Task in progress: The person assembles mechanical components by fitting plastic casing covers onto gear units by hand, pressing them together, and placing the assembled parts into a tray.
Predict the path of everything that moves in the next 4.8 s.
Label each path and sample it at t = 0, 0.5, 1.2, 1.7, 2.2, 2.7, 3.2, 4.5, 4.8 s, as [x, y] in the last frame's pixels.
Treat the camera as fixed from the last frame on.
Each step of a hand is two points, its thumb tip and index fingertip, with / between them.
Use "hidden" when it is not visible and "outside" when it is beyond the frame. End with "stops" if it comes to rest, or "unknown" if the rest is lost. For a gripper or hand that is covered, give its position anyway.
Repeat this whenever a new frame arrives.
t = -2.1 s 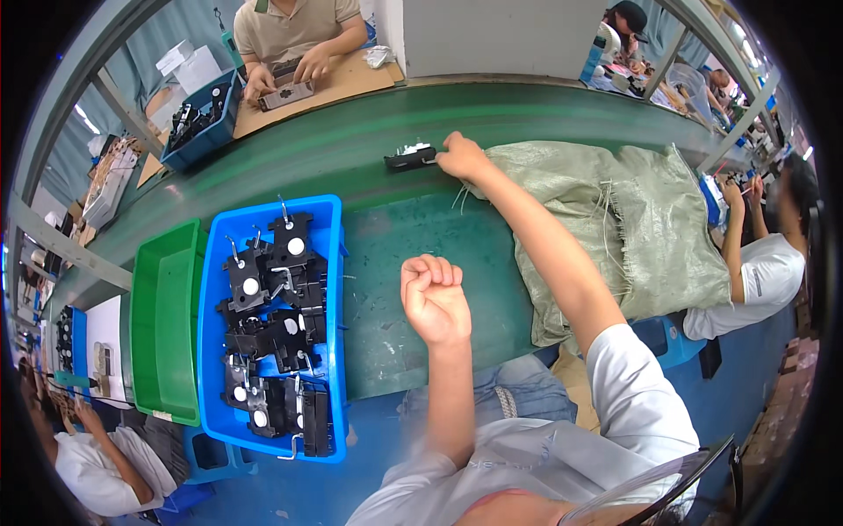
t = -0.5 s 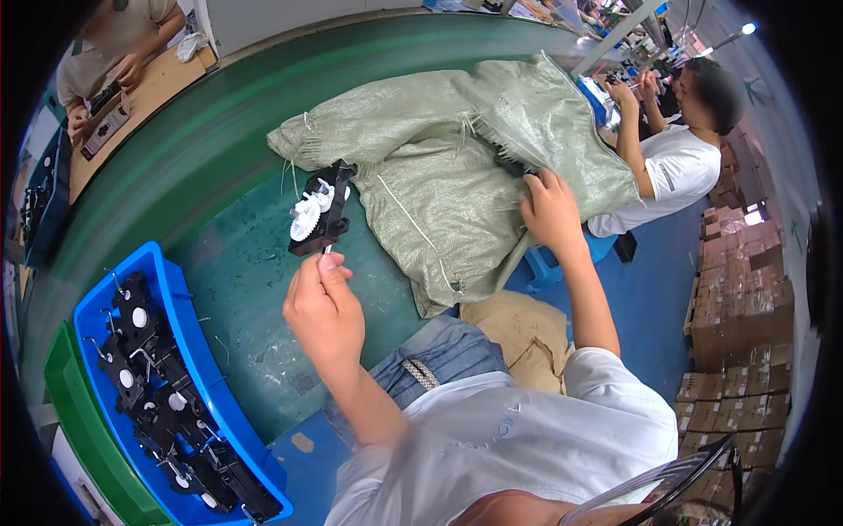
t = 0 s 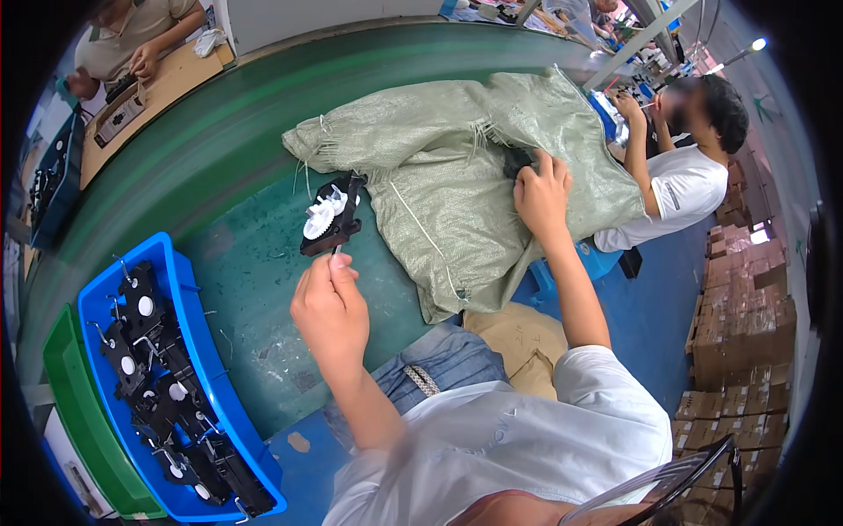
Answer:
black gear unit with white gears and metal crank: [331, 213] [330, 215] [329, 218] [332, 211] [376, 246] [345, 324] [351, 312] [377, 247] [392, 241]
black plastic casing cover: [519, 163] [517, 162] [458, 208] [464, 206] [468, 193] [419, 229] [378, 289] [400, 233] [406, 232]
right hand: [521, 185]/[525, 162] [520, 180]/[521, 167] [469, 237]/[462, 203] [465, 222]/[469, 171] [463, 212]/[478, 158] [440, 206]/[400, 190] [385, 259]/[346, 244] [409, 212]/[380, 190] [421, 183]/[384, 174]

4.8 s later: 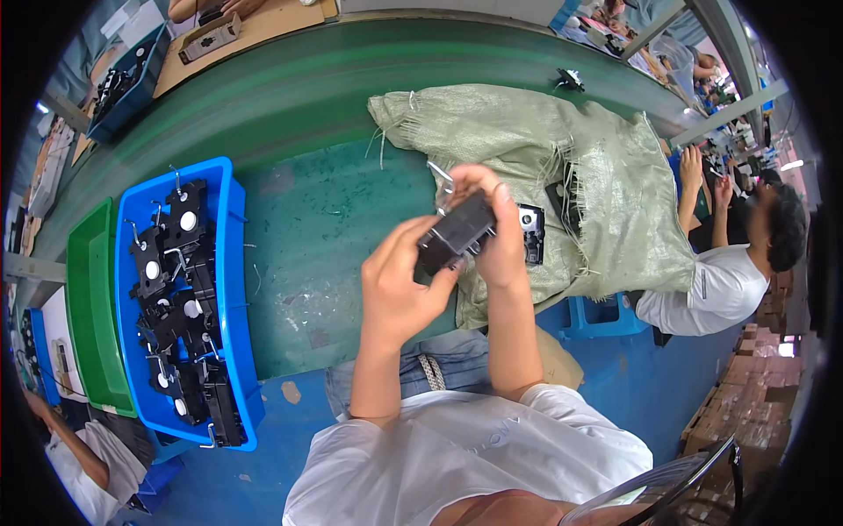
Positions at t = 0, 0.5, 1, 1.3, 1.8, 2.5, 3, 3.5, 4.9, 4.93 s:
black gear unit with white gears and metal crank: [448, 234] [325, 216] [182, 342] stops
black plastic casing cover: [464, 230] [331, 227] [194, 337] stops
black plastic casing cover: [529, 234] [529, 234] [529, 234] [529, 234] [529, 234] [529, 234] [527, 235] [519, 230] [414, 246] [415, 246]
black gear unit with white gears and metal crank: [569, 80] [569, 80] [569, 80] [569, 80] [498, 58] [353, 195] [406, 260] [374, 292] [384, 275] [383, 276]
left hand: [450, 263]/[428, 222] [397, 226]/[346, 198] [391, 240]/[379, 220] [418, 246]/[419, 227] [421, 244]/[416, 230] [406, 233]/[399, 214] [399, 260]/[388, 257] [336, 290]/[341, 284] [339, 251]/[348, 266] [339, 251]/[348, 266]
right hand: [492, 188]/[459, 168] [339, 183]/[332, 191] [190, 290]/[187, 276] [495, 70]/[486, 58] [495, 83]/[494, 91] [431, 190]/[416, 180] [523, 230]/[533, 201] [515, 236]/[520, 198] [430, 254]/[417, 202] [431, 254]/[416, 202]

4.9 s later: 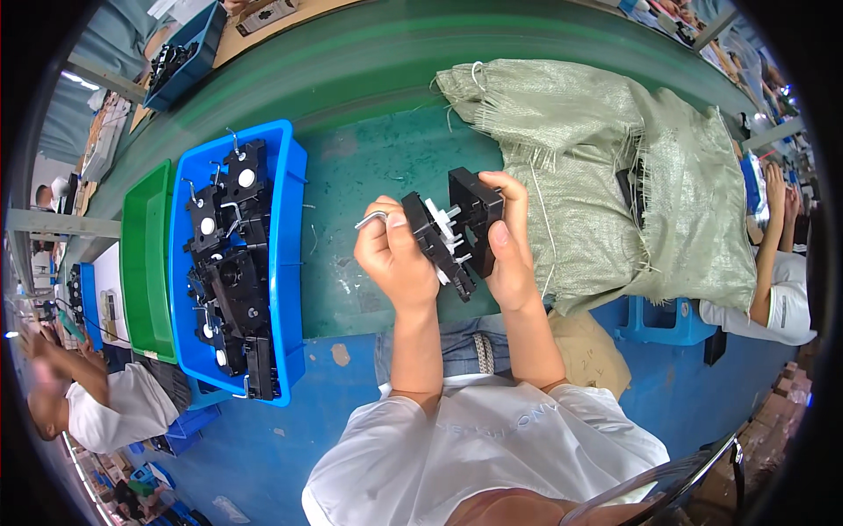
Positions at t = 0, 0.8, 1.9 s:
black plastic casing cover: [476, 217] [474, 223] [507, 212]
black gear unit with white gears and metal crank: [439, 243] [443, 242] [475, 205]
left hand: [397, 215]/[406, 231] [413, 210]/[420, 230] [486, 220]/[474, 174]
right hand: [491, 226]/[481, 172] [488, 222]/[468, 177] [514, 208]/[509, 159]

